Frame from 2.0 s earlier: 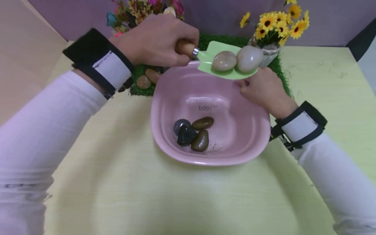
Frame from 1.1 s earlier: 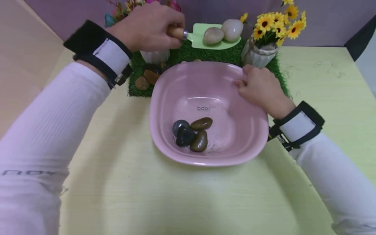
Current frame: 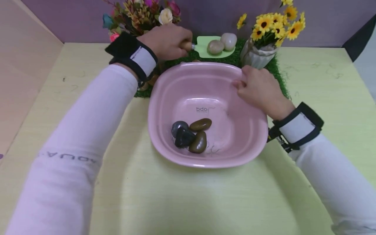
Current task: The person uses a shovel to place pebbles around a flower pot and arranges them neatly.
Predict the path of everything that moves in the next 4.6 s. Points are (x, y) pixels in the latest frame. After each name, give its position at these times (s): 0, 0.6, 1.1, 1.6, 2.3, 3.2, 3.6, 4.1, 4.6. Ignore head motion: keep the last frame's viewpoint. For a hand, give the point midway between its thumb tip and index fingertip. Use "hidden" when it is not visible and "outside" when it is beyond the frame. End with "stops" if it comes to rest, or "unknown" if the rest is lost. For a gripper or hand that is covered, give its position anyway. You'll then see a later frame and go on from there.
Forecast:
green shovel with wooden handle: (201, 47) (202, 56) (201, 59) (200, 61) (207, 61) (229, 52) (224, 55) (215, 60) (206, 65)
beige pebble: (216, 47) (215, 58) (212, 62) (210, 63) hidden hidden hidden hidden hidden
white pebble: (229, 41) (227, 55) (224, 61) (223, 62) (230, 65) hidden hidden hidden hidden
left hand: (185, 50) (189, 59) (189, 62) (188, 65) (192, 63) (219, 37) unknown

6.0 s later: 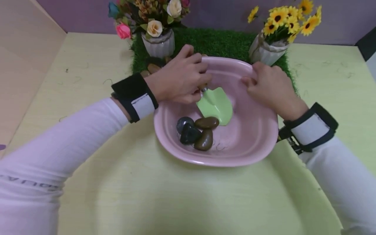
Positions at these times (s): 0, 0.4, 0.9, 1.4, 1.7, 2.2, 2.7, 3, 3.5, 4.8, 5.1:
green shovel with wooden handle: (210, 99) (207, 102) (207, 104) (204, 111) (205, 111) (204, 114) (204, 114) (202, 115) (201, 115) (204, 106) (199, 112)
slim brown pebble: (207, 123) (206, 124) (207, 125) (215, 133) (217, 135) (218, 138) (220, 137) (216, 138) (205, 139) (229, 118) (229, 118)
large brown pebble: (204, 140) (204, 140) (204, 140) (211, 145) (211, 146) (213, 148) (213, 149) (209, 148) (192, 144) stops
angular black pebble: (190, 134) (190, 134) (190, 134) (190, 134) (190, 134) (190, 134) (193, 138) (192, 139) hidden (205, 138) (212, 140)
left hand: (200, 87) (200, 91) (201, 94) (198, 101) (199, 104) (194, 107) (194, 106) (196, 107) (196, 103) (200, 91) (197, 100)

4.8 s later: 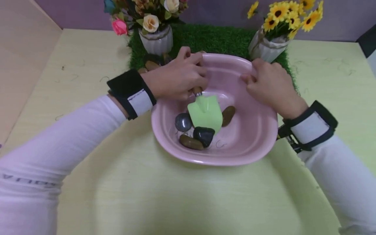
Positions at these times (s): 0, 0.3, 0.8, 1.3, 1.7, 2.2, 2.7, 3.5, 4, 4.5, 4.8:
green shovel with wooden handle: (202, 104) (197, 111) (197, 110) (172, 95) (176, 125) (188, 132) (205, 124) (208, 120) (207, 110) stops
slim brown pebble: (228, 116) (228, 116) (228, 116) (228, 116) (228, 116) (229, 115) (227, 101) (220, 94) stops
large brown pebble: (191, 142) (191, 141) (191, 142) (190, 142) (197, 144) (210, 139) (231, 126) (230, 116) (231, 113) stops
angular black pebble: (204, 136) (210, 139) (211, 139) (209, 138) (213, 137) (220, 132) (233, 111) (230, 103) (229, 101) stops
left hand: (198, 89) (196, 98) (193, 99) (165, 88) (168, 110) (176, 133) (192, 132) (195, 132) (198, 120) stops

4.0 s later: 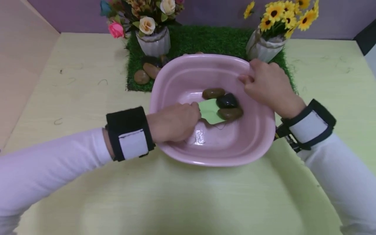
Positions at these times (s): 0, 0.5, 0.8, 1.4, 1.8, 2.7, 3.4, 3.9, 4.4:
green shovel with wooden handle: (205, 111) (206, 111) (206, 110) (209, 109) (210, 113) (208, 121) (211, 122) (214, 117) (217, 112)
large brown pebble: (230, 114) (230, 113) (230, 113) (232, 115) (233, 122) (226, 136) (230, 138) (234, 133) (237, 129)
angular black pebble: (227, 101) (228, 100) (228, 100) (233, 100) (236, 109) (236, 125) (242, 127) (248, 119) (253, 116)
left hand: (196, 120) (197, 121) (196, 121) (198, 117) (198, 117) (202, 120) (203, 122) (207, 118) (204, 111)

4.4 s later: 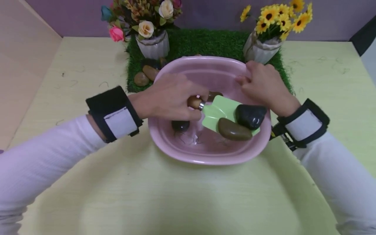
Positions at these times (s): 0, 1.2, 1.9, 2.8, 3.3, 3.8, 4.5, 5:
green shovel with wooden handle: (214, 112) (214, 73) (210, 45) (212, 35) (212, 38) (208, 40) (211, 46) (212, 49)
large brown pebble: (234, 129) (240, 88) (240, 51) (240, 36) (239, 40) (233, 42) (233, 49) (233, 55)
angular black pebble: (250, 116) (256, 73) (251, 32) (243, 20) (240, 25) (233, 30) (234, 37) (234, 45)
left hand: (201, 111) (199, 71) (193, 46) (200, 43) (203, 45) (198, 45) (200, 51) (199, 50)

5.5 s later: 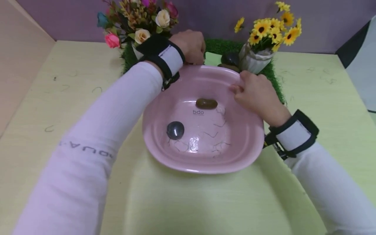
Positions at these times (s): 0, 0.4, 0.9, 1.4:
angular black pebble: (230, 59) (230, 64) (236, 70) (235, 70)

